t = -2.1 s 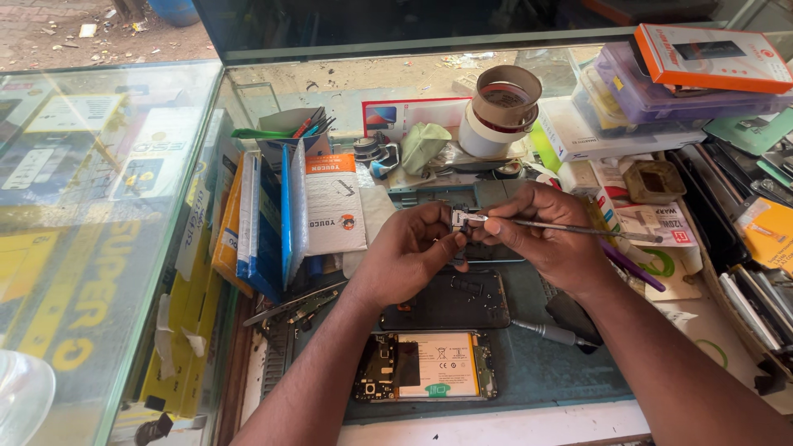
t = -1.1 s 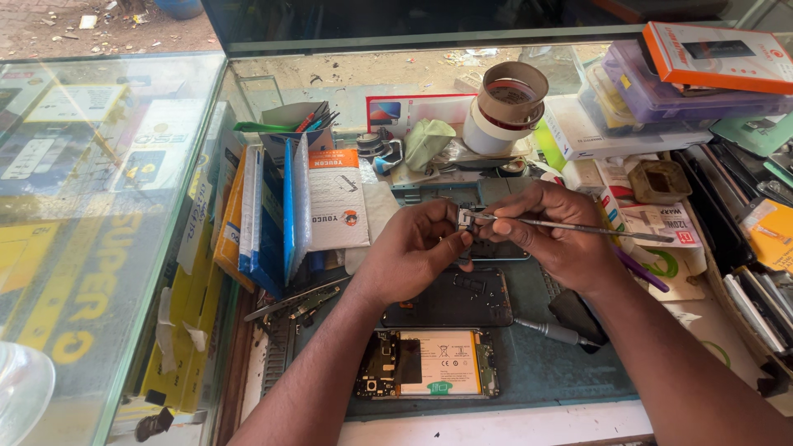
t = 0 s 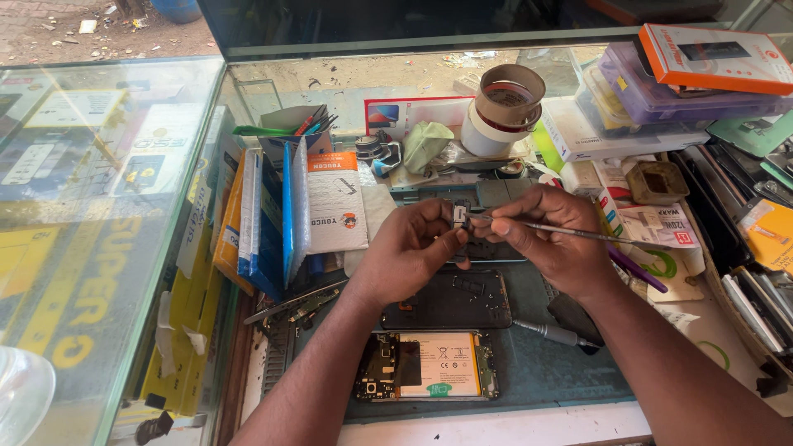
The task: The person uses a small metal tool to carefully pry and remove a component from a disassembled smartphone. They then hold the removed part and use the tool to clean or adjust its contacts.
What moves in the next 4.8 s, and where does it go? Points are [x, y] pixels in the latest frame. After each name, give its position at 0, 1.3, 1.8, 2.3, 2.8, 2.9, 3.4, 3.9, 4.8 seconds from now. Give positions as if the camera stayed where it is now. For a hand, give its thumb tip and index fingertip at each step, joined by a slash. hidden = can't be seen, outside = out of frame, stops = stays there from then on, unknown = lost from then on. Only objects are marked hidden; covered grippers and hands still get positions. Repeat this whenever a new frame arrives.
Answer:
small black and silver phone component: [462, 217] [466, 215] [471, 215] [470, 203] [466, 200] [458, 196] [475, 206] stops
left hand: [466, 235]/[472, 226] [466, 234]/[470, 227] [471, 236]/[464, 207] [450, 206]/[463, 210] [459, 218]/[463, 215] [454, 213]/[458, 213] [470, 229]/[470, 223] stops
right hand: [500, 225]/[498, 218] [500, 226]/[496, 216] [511, 225]/[510, 219] [505, 235]/[508, 225] [503, 230]/[502, 218] [516, 227]/[521, 220] [506, 222]/[507, 215] [503, 228]/[510, 225] [500, 228]/[507, 225]

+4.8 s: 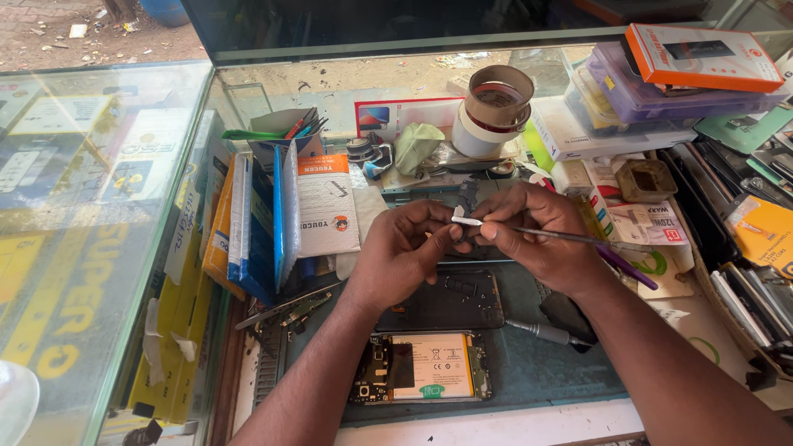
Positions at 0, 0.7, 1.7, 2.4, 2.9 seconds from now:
thin metal pry tool: [551, 234] [552, 235] [544, 240] [532, 245] [532, 248]
left hand: [456, 230]/[459, 226] [456, 231]/[462, 225] [457, 234]/[458, 229] [444, 238]/[445, 234] [442, 240]/[444, 233]

